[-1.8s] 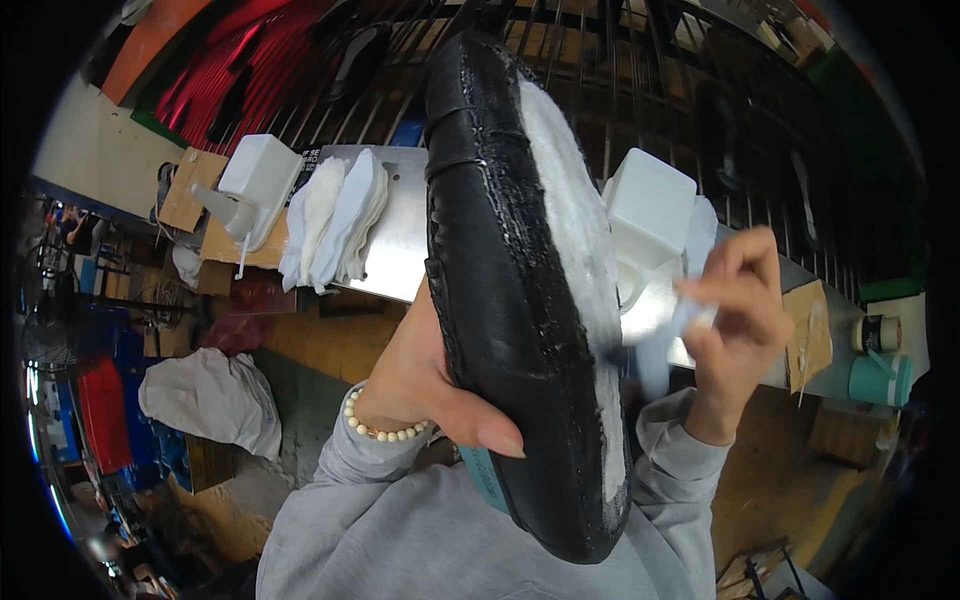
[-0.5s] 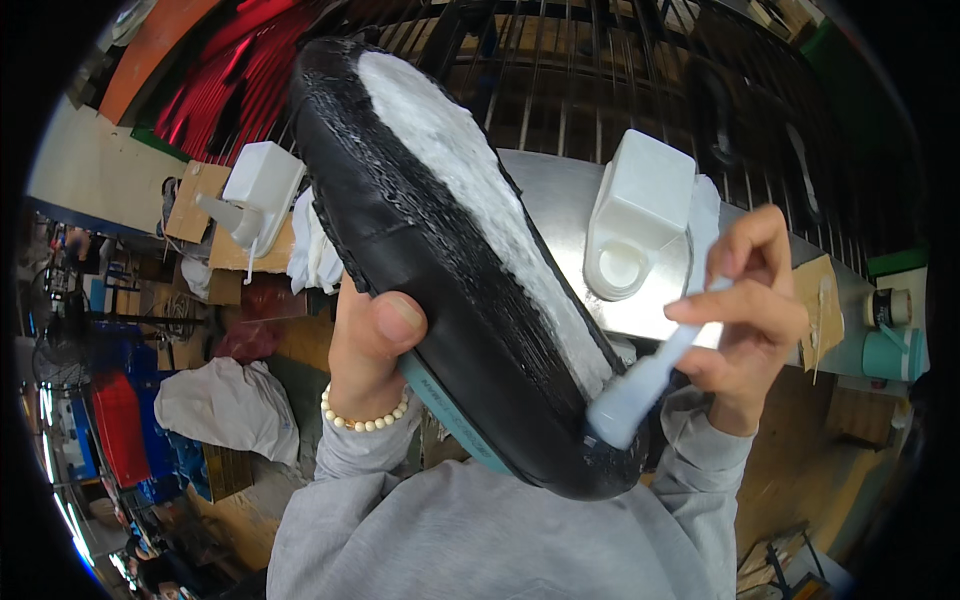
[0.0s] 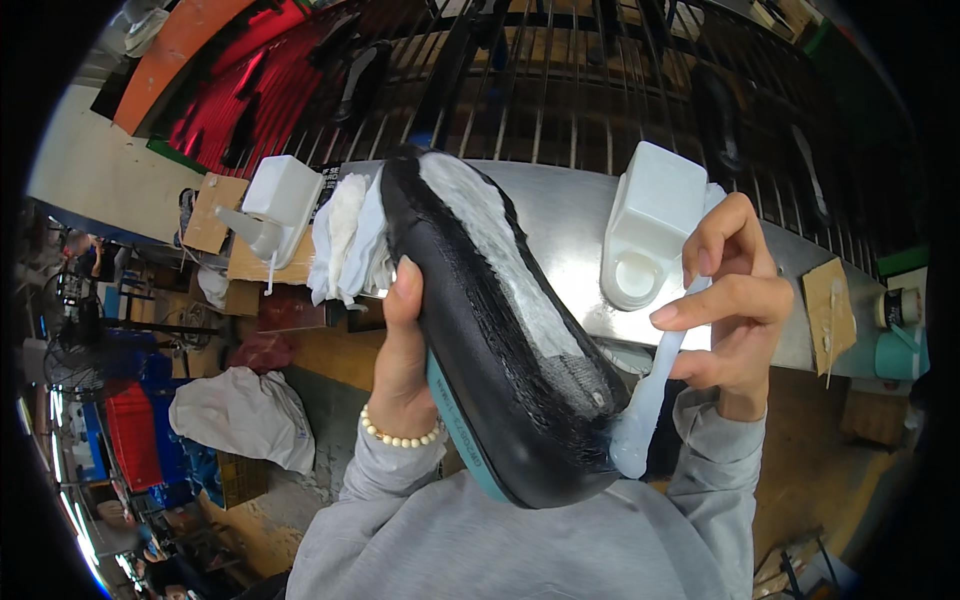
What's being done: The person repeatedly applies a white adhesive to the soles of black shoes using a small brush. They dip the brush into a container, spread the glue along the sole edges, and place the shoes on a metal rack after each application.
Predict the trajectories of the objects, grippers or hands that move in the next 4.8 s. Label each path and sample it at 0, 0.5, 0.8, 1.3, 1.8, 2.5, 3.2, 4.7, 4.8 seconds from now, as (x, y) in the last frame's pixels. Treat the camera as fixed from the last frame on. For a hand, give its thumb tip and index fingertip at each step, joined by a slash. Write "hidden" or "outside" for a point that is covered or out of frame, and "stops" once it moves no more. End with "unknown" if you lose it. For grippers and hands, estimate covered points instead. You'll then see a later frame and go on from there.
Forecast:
black shoe with white padded sole: (502, 333) (518, 373) (528, 374) (502, 409) (554, 428) (564, 431) (432, 348) (545, 254) (560, 264)
small pale blue glue brush: (660, 375) (585, 356) (596, 368) (575, 378) (522, 365) (575, 381) (679, 273) (711, 229) (734, 209)
left hand: (373, 266)/(480, 235) (456, 276)/(549, 273) (455, 292)/(539, 283) (523, 313)/(606, 337) (549, 349)/(658, 441) (510, 369)/(622, 450) (284, 404)/(376, 199) (580, 296)/(570, 419) (595, 316)/(574, 437)
right hand: (642, 396)/(659, 319) (577, 369)/(572, 295) (590, 376)/(582, 304) (575, 379)/(560, 322) (567, 390)/(546, 313) (599, 379)/(570, 313) (703, 284)/(713, 264) (672, 265)/(750, 186) (697, 247)/(777, 167)

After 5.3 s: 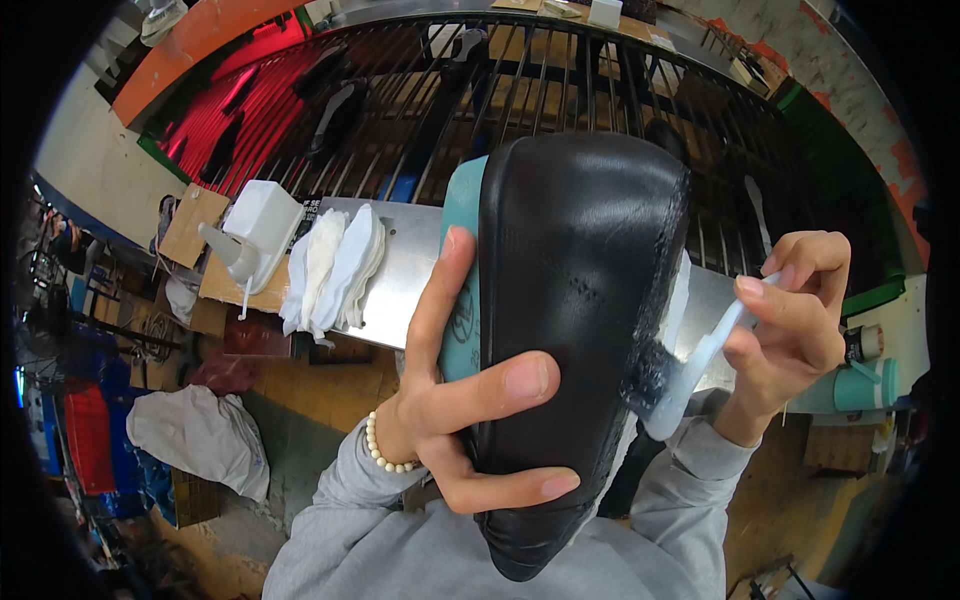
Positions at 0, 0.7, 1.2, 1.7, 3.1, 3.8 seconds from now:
black shoe with white padded sole: (567, 330) (517, 309) (533, 312) (474, 292) (489, 307) (311, 349)
small pale blue glue brush: (705, 352) (669, 411) (674, 407) (651, 426) (643, 429) (621, 335)
left hand: (573, 389)/(558, 484) (536, 406)/(541, 414) (564, 400)/(569, 428) (532, 320)/(492, 323) (533, 292)/(484, 275) (367, 254)/(315, 215)
right hand: (680, 362)/(738, 283) (644, 417)/(683, 346) (652, 418)/(692, 348) (623, 435)/(657, 379) (629, 426)/(669, 367) (634, 348)/(646, 337)

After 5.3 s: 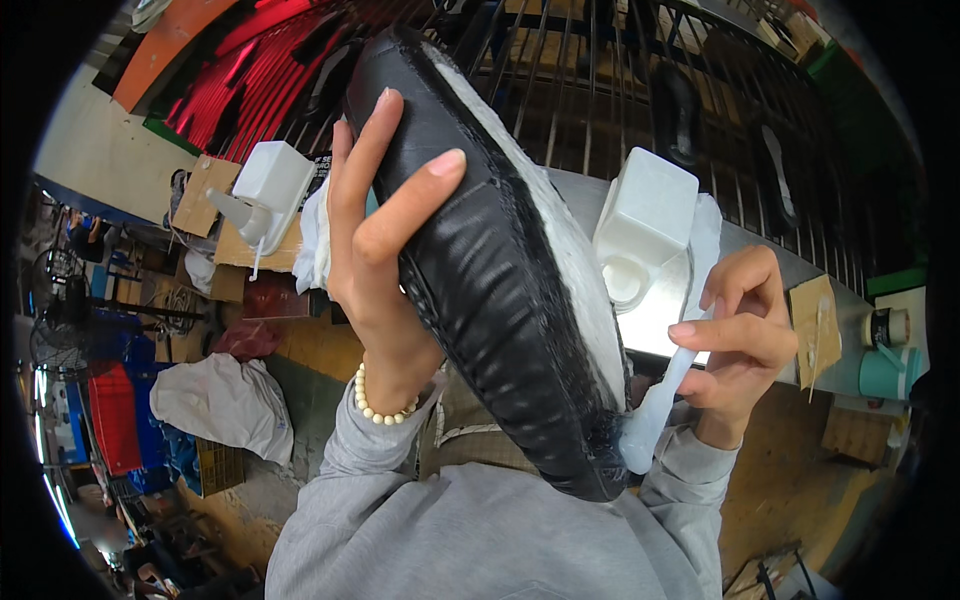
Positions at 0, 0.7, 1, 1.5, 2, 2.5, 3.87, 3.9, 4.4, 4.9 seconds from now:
black shoe with white padded sole: (492, 270) (537, 334) (548, 367) (530, 372) (498, 321) (480, 150) (518, 58) stops
black shoe with grey sole: (677, 112) (677, 112) (677, 112) (677, 112) (677, 112) (677, 112) (677, 112) (677, 112) (677, 112) (739, 58)
small pale blue glue brush: (670, 384) (653, 372) (633, 358) (633, 364) (722, 317) (758, 305) (743, 330) (743, 330) (744, 320) (742, 307)
left hand: (519, 227)/(444, 160) (548, 304)/(521, 202) (560, 401)/(580, 293) (505, 389)/(587, 324) (370, 363)/(517, 283) (484, 152)/(526, 151) (534, 136)/(518, 71) (517, 139)/(507, 73) (632, 123)/(620, 55) (636, 85)/(636, 87)
right hand: (638, 406)/(673, 330) (617, 397)/(643, 308) (608, 375)/(621, 296) (626, 386)/(632, 319) (714, 324)/(709, 299) (755, 326)/(749, 328) (737, 347)/(741, 346) (737, 348)/(741, 346) (740, 339)/(739, 337) (740, 322)/(741, 325)

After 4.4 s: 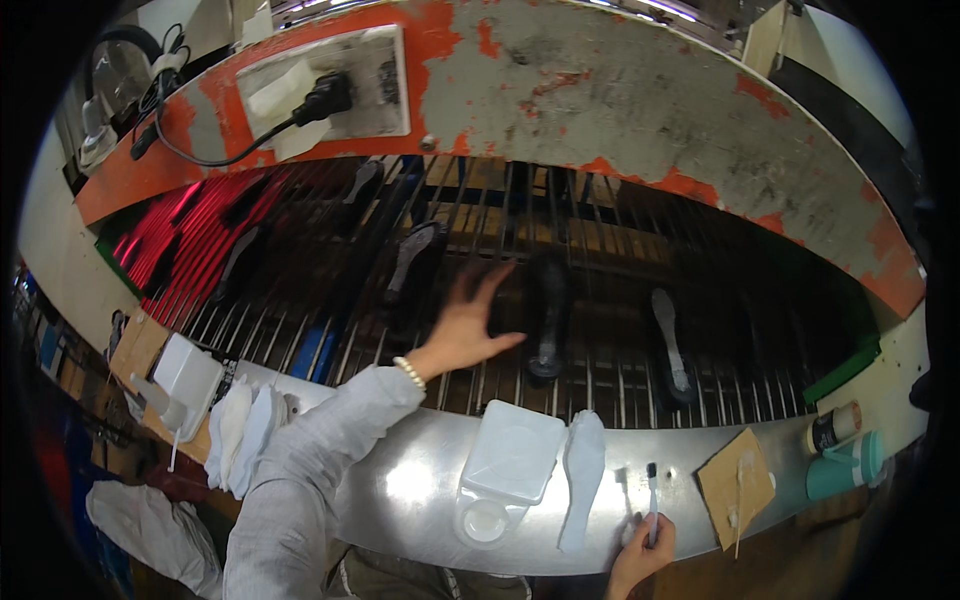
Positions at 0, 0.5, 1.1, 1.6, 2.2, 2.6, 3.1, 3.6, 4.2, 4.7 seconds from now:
black shoe with grey sole: (547, 315) (509, 328) (309, 500) (229, 544) (289, 537) (346, 575) (333, 565) (237, 559) (215, 550) (329, 550)
small pale blue glue brush: (653, 502) (644, 499) (654, 485) (523, 523) (524, 527) (420, 554) outside (517, 529) (523, 532) outside
left hand: (514, 339)/(501, 266) (514, 303)/(515, 304) (274, 457)/(350, 454) (166, 535)/(228, 459) (225, 507)/(263, 460) (271, 571)/(364, 527) (263, 552)/(334, 510) (181, 505)/(247, 456) (167, 544)/(222, 480) outside/(369, 537)
right hand: (649, 522)/(649, 518) (641, 515)/(644, 515) (645, 507)/(638, 506) (535, 538)/(540, 525) (546, 533)/(554, 521) (457, 567)/(462, 551) (445, 596)/(435, 585) (536, 537)/(541, 528) (548, 542)/(556, 535) outside/(450, 588)

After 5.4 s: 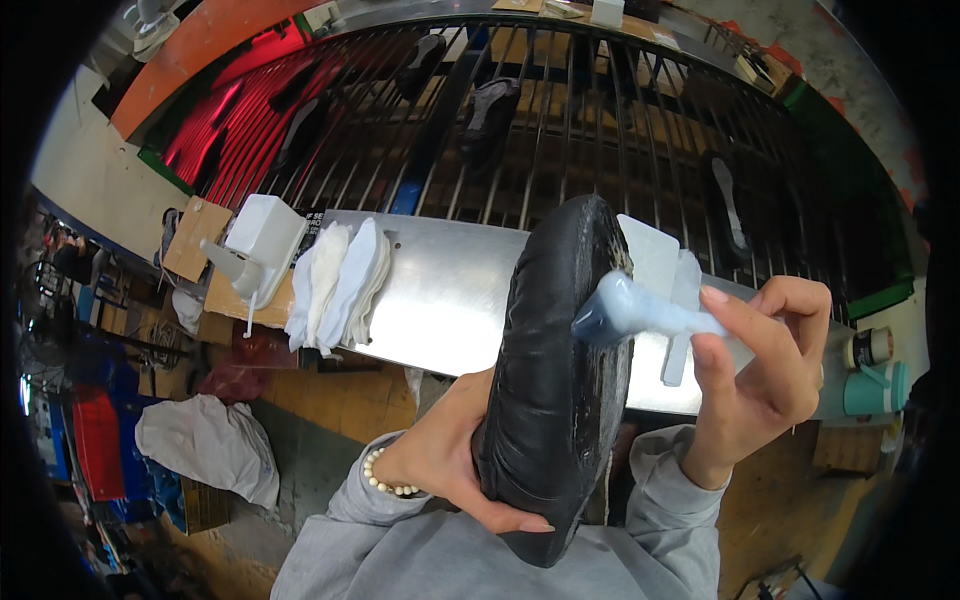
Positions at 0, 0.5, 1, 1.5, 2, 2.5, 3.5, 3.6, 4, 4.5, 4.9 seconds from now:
black shoe with grey sole: (558, 375) (574, 389) (558, 383) (574, 387) (546, 368) (491, 347) (469, 332) (476, 340) (484, 374) (517, 429) (515, 444)
small pale blue glue brush: (667, 315) (704, 342) (669, 423) (705, 365) (670, 441) (653, 477) (627, 412) (638, 387) (660, 461) (627, 450) (587, 430)
left hand: (534, 525)/(571, 385) (532, 536)/(584, 389) (518, 537)/(572, 394) (523, 535)/(577, 397) (524, 528)/(559, 391) (514, 499)/(520, 377) (444, 410)/(429, 300) (450, 415)/(439, 307) (442, 380)/(459, 297) (468, 338)/(535, 346) (490, 359)/(547, 357)
right hand: (652, 349)/(709, 290) (670, 359)/(718, 296) (661, 432)/(694, 357) (695, 386)/(727, 304) (670, 456)/(699, 379) (649, 483)/(669, 428) (626, 421)/(657, 359) (632, 405)/(664, 342) (644, 473)/(665, 413) (614, 470)/(621, 405) (592, 450)/(589, 376)

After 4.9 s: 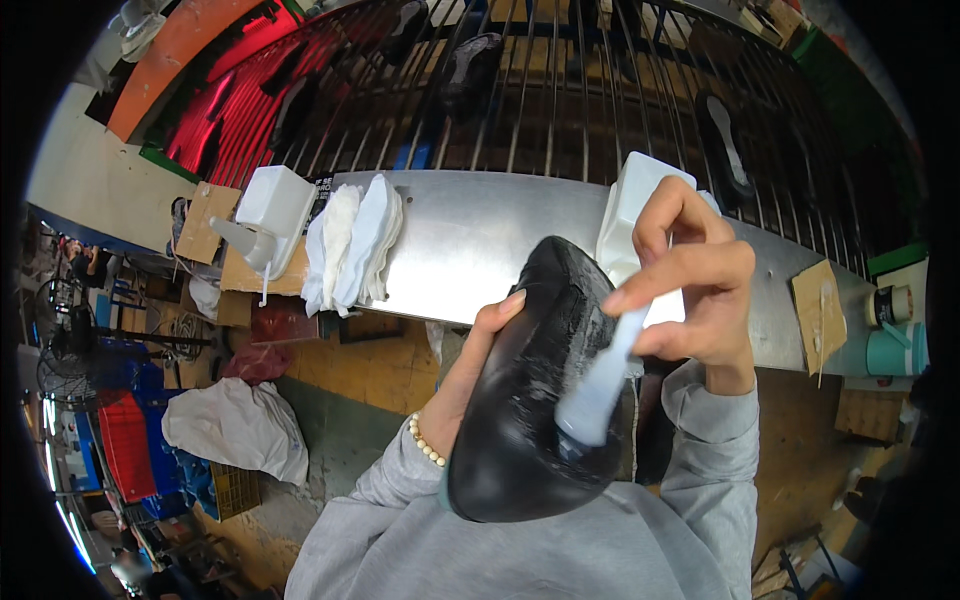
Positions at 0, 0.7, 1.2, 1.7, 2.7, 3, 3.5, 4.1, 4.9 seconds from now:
black shoe with grey sole: (540, 387) (536, 411) (511, 388) (298, 211) (248, 134) (243, 138) (213, 201) (282, 253) (474, 211)
small pale blue glue brush: (615, 360) (607, 374) (698, 265) (648, 289) (652, 286) (657, 289) (662, 288) (661, 293) (632, 333)
left hand: (509, 297)/(569, 294) (567, 319)/(631, 319) (405, 320)/(496, 201) (223, 398)/(237, 215) (240, 260)/(282, 141) (233, 270)/(264, 153) (198, 342)/(215, 220) (338, 283)/(303, 174) (525, 247)/(462, 251)
right hand: (622, 384)/(614, 301) (620, 394)/(600, 311) (692, 281)/(700, 249) (660, 303)/(676, 291) (658, 303)/(674, 303) (672, 300)/(680, 292) (663, 306)/(673, 303) (671, 306)/(684, 295) (624, 359)/(663, 296)

